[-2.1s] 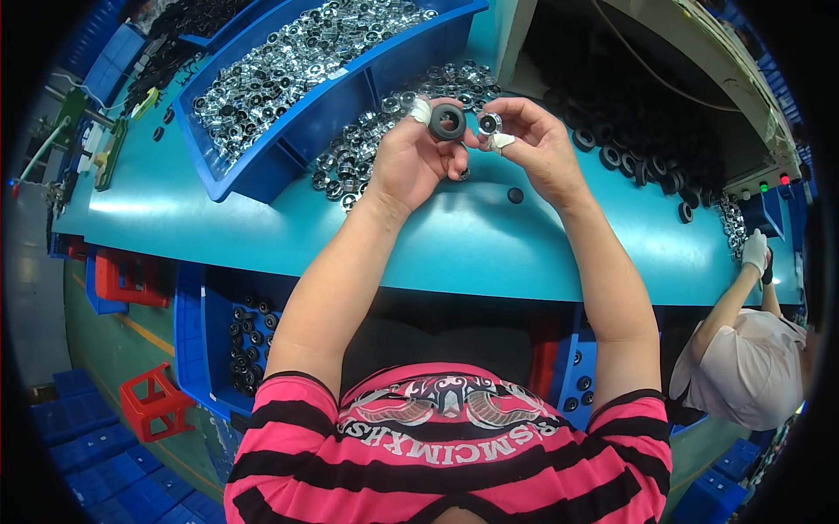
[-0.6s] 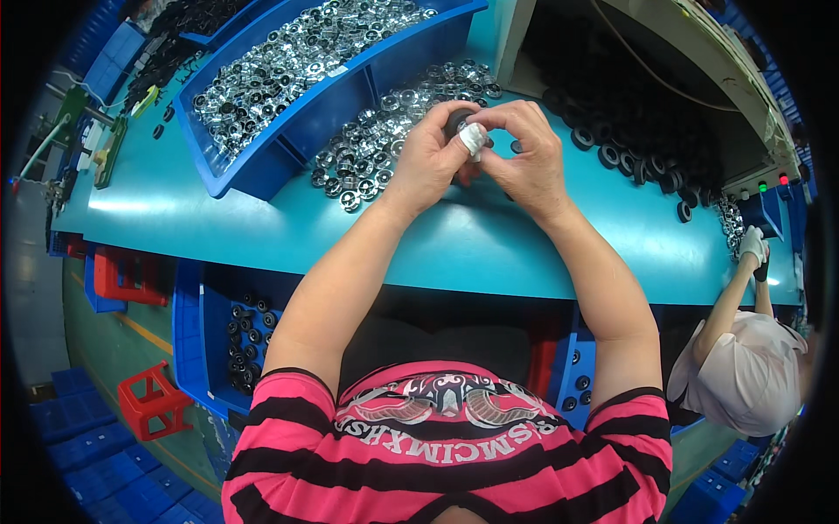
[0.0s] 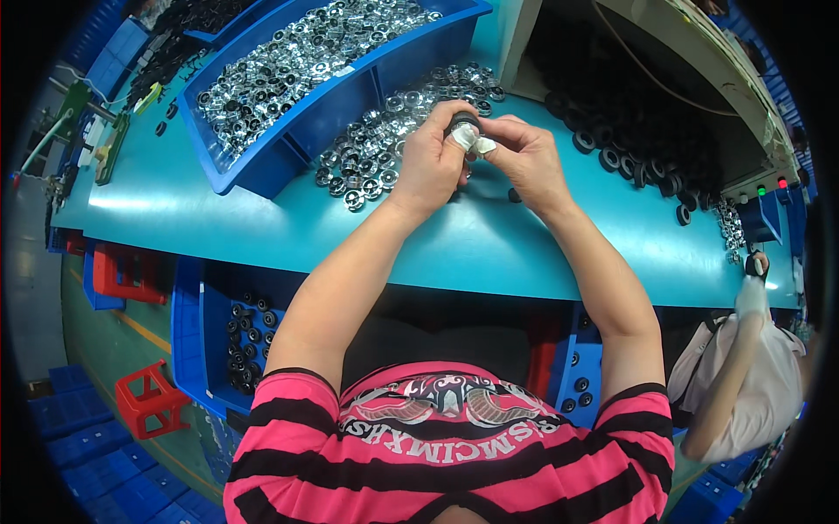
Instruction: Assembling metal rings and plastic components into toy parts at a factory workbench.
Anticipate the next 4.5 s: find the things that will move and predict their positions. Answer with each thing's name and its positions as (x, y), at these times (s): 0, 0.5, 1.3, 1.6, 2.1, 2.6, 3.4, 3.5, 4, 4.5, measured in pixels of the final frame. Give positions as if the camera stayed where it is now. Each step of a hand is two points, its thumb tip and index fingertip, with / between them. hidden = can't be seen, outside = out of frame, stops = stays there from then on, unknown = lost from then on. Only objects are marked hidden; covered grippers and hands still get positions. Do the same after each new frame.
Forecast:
black rubber toy tire: (463, 124) (466, 117) (475, 124) (480, 133) (485, 134) (476, 130) (468, 137) (471, 139) (274, 277) hidden
chrome wheel hub: (475, 128) (469, 120) (476, 124) (482, 135) (488, 137) (481, 137) (471, 137) (474, 139) (274, 277) hidden
left hand: (471, 128)/(477, 119) (471, 119)/(481, 104) (482, 148)/(485, 104) (473, 154)/(489, 113) (490, 155)/(497, 123) (477, 136)/(480, 120) (476, 153)/(478, 123) (478, 155)/(481, 124) (296, 269)/(276, 241) (294, 301)/(292, 278)
right hand: (477, 147)/(468, 124) (489, 135)/(478, 115) (490, 136)/(476, 118) (486, 140)/(481, 130) (494, 141)/(486, 134) (484, 148)/(474, 132) (482, 140)/(468, 129) (481, 143)/(470, 131) (557, 83)/(556, 75) (535, 62)/(539, 54)

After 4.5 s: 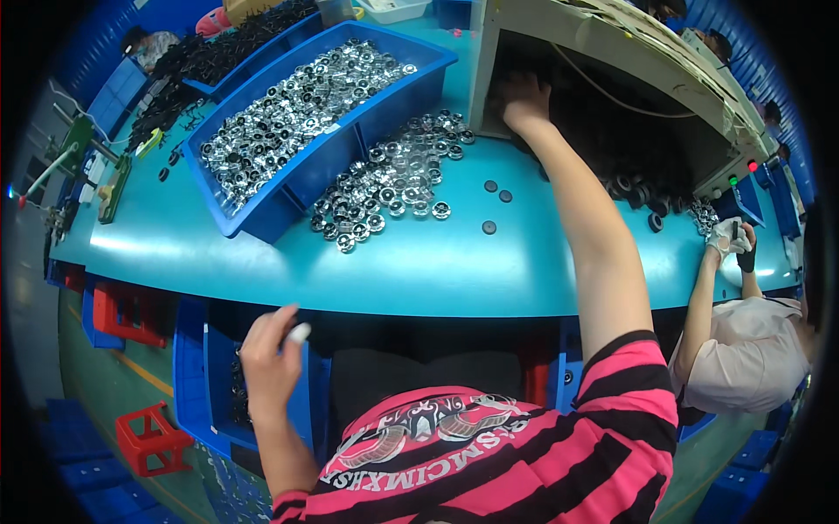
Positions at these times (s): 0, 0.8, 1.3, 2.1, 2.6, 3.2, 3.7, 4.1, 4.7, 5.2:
black rubber toy tire: hidden (416, 173) (417, 176) (406, 169) (404, 168) (403, 167) (403, 168) (404, 165) (401, 156) (405, 164)
chrome wheel hub: hidden hidden (472, 162) (448, 156) (440, 158) (440, 162) (430, 167) (432, 163) (436, 150) (436, 151)
left hand: (295, 332)/(292, 311) (389, 153)/(427, 151) (390, 155)/(428, 154) (378, 152)/(402, 161) (375, 154)/(402, 153) (375, 154)/(404, 147) (375, 157)/(403, 148) (375, 159)/(403, 146) (399, 162)/(399, 135) (428, 180)/(405, 151)
right hand: (498, 102)/(501, 93) (469, 157)/(453, 137) (472, 171)/(462, 157) (450, 165)/(436, 145) (444, 173)/(434, 148) (440, 176)/(435, 153) (430, 182)/(428, 157) (432, 180)/(431, 155) (445, 163)/(443, 141) (446, 163)/(442, 142)

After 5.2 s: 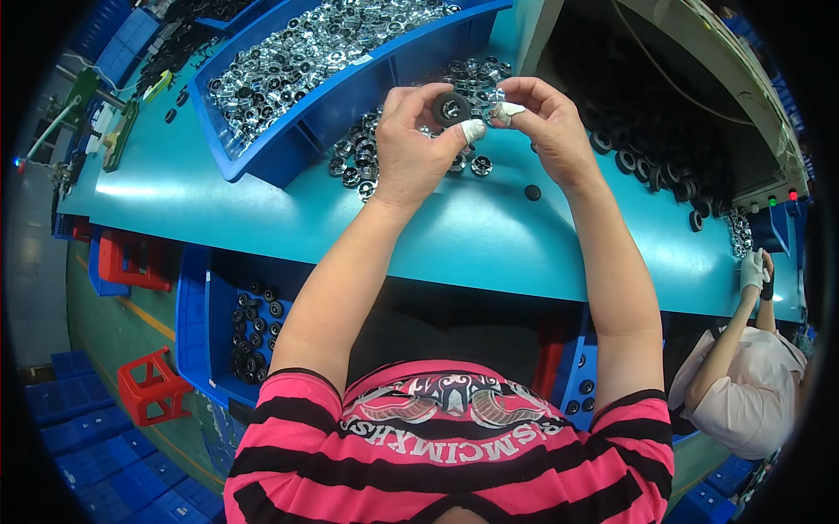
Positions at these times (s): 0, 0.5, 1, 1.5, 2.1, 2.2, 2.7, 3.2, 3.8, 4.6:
black rubber toy tire: (451, 109) (453, 110) (461, 117) (453, 115) (454, 110) (460, 111) (459, 115) (465, 112) (475, 122) (255, 272)
chrome wheel hub: (489, 98) (484, 101) (474, 118) (460, 119) (455, 114) (456, 114) (461, 113) (465, 113) (479, 123) (257, 271)
left hand: (476, 130)/(452, 94) (444, 101)/(462, 101) (445, 103)/(475, 101) (458, 114)/(467, 104) (460, 111)/(469, 102) (463, 111)/(471, 102) (461, 111)/(470, 103) (473, 132)/(471, 90) (478, 140)/(483, 101) (282, 286)/(257, 250)
right hand: (500, 113)/(496, 90) (492, 118)/(490, 93) (481, 130)/(477, 107) (480, 133)/(468, 102) (469, 130)/(466, 107) (472, 128)/(467, 105) (471, 130)/(464, 113) (488, 123)/(475, 104) (488, 123)/(477, 110) (584, 81)/(581, 72)

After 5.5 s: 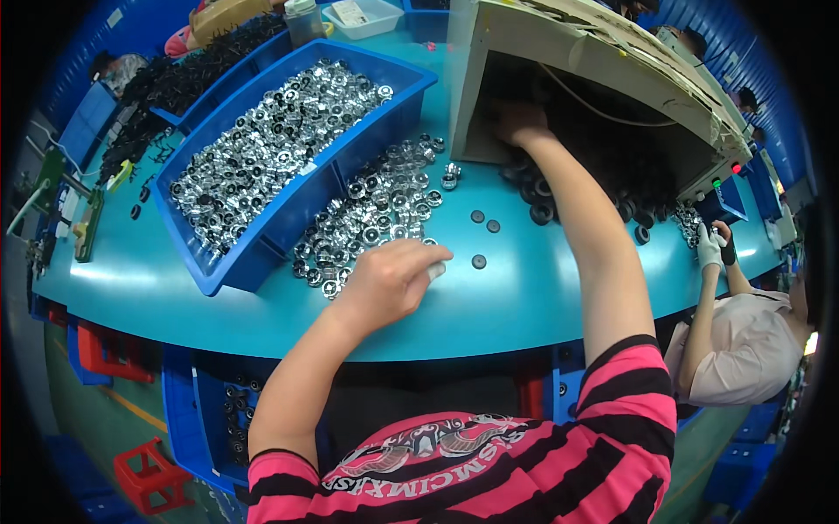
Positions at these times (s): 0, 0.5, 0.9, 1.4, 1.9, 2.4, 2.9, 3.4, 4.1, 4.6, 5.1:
black rubber toy tire: hidden (422, 197) (393, 212) (396, 219) (383, 213) (384, 215) (392, 217) stops
chrome wheel hub: hidden hidden hidden (459, 191) (436, 196) (418, 212) (421, 210) (405, 220) hidden hidden (394, 222)
left hand: (430, 269)/(441, 259) (408, 223)/(400, 183) (374, 215)/(399, 188) (377, 224)/(402, 193) (355, 211)/(384, 200) (352, 210)/(389, 207) (372, 221)/(395, 195) (384, 222)/(404, 199) (399, 224)/(404, 206) (396, 223)/(402, 209) (393, 218)/(404, 205)
right hand: (492, 123)/(495, 112) (438, 221)/(438, 202) (466, 180)/(461, 161) (459, 202)/(451, 183) (433, 216)/(429, 186) (420, 231)/(416, 200) (419, 229)/(417, 198) (415, 235)/(409, 212) (411, 232)/(402, 216) (410, 238)/(399, 216) (412, 232)/(401, 215)

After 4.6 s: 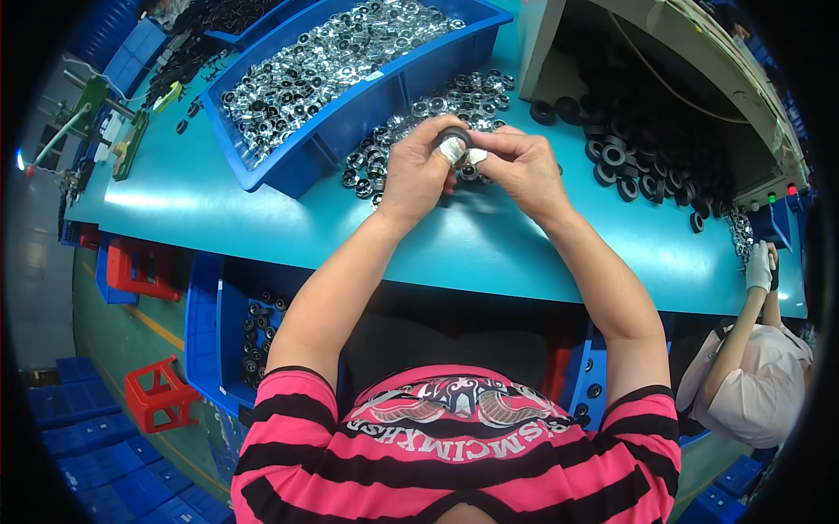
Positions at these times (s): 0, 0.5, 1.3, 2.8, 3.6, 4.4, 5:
black rubber toy tire: (543, 113) (543, 113) (543, 113) (458, 129) (461, 133) (465, 123) (473, 130)
chrome wheel hub: hidden hidden hidden hidden (516, 120) (498, 124) (482, 135)
left hand: (460, 142)/(468, 130) (458, 137)/(470, 126) (472, 155)/(467, 112) (430, 107)/(476, 108) (486, 156)/(469, 115) (468, 142)/(473, 102) (486, 144)/(484, 115)
right hand: (472, 160)/(464, 137) (476, 153)/(466, 136) (495, 131)/(484, 118) (513, 135)/(511, 111) (511, 134)/(511, 113) (495, 143)/(496, 107) (491, 149)/(487, 130)

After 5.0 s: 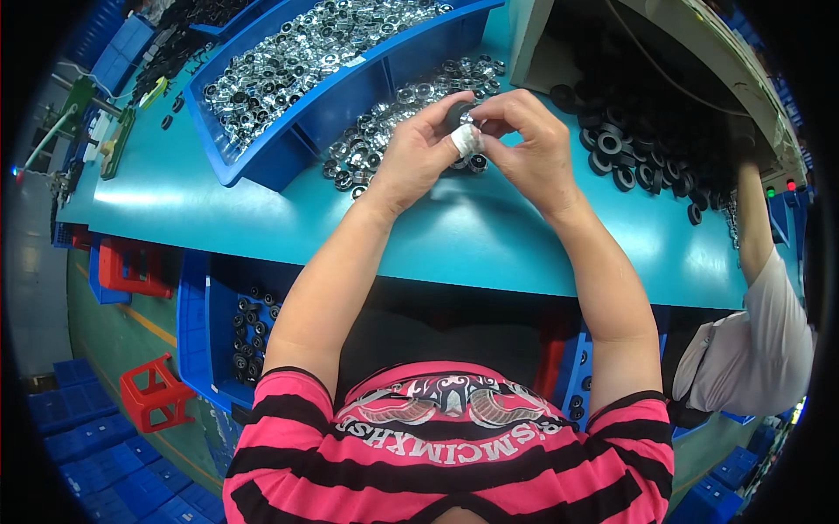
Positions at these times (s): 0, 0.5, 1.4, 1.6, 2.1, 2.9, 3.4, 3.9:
black rubber toy tire: (461, 117) (448, 123) (461, 117) (465, 123) (469, 125) (459, 126) (460, 128) (246, 281)
chrome wheel hub: (471, 121) (450, 126) (462, 118) (466, 124) (465, 125) (463, 126) (461, 129) (246, 279)
black rubber toy tire: (562, 97) (562, 97) (562, 97) (562, 97) (562, 97) (554, 96) (549, 96) (529, 93)
left hand: (474, 131)/(473, 101) (450, 124)/(462, 109) (461, 132)/(469, 100) (467, 144)/(472, 99) (465, 146)/(473, 102) (478, 151)/(464, 109) (479, 153)/(470, 116) (249, 290)/(231, 262)
right hand: (480, 136)/(475, 116) (466, 146)/(454, 114) (476, 129)/(464, 109) (476, 133)/(465, 119) (473, 129)/(464, 119) (543, 102)/(547, 75) (538, 99)/(547, 82) (517, 103)/(528, 70)

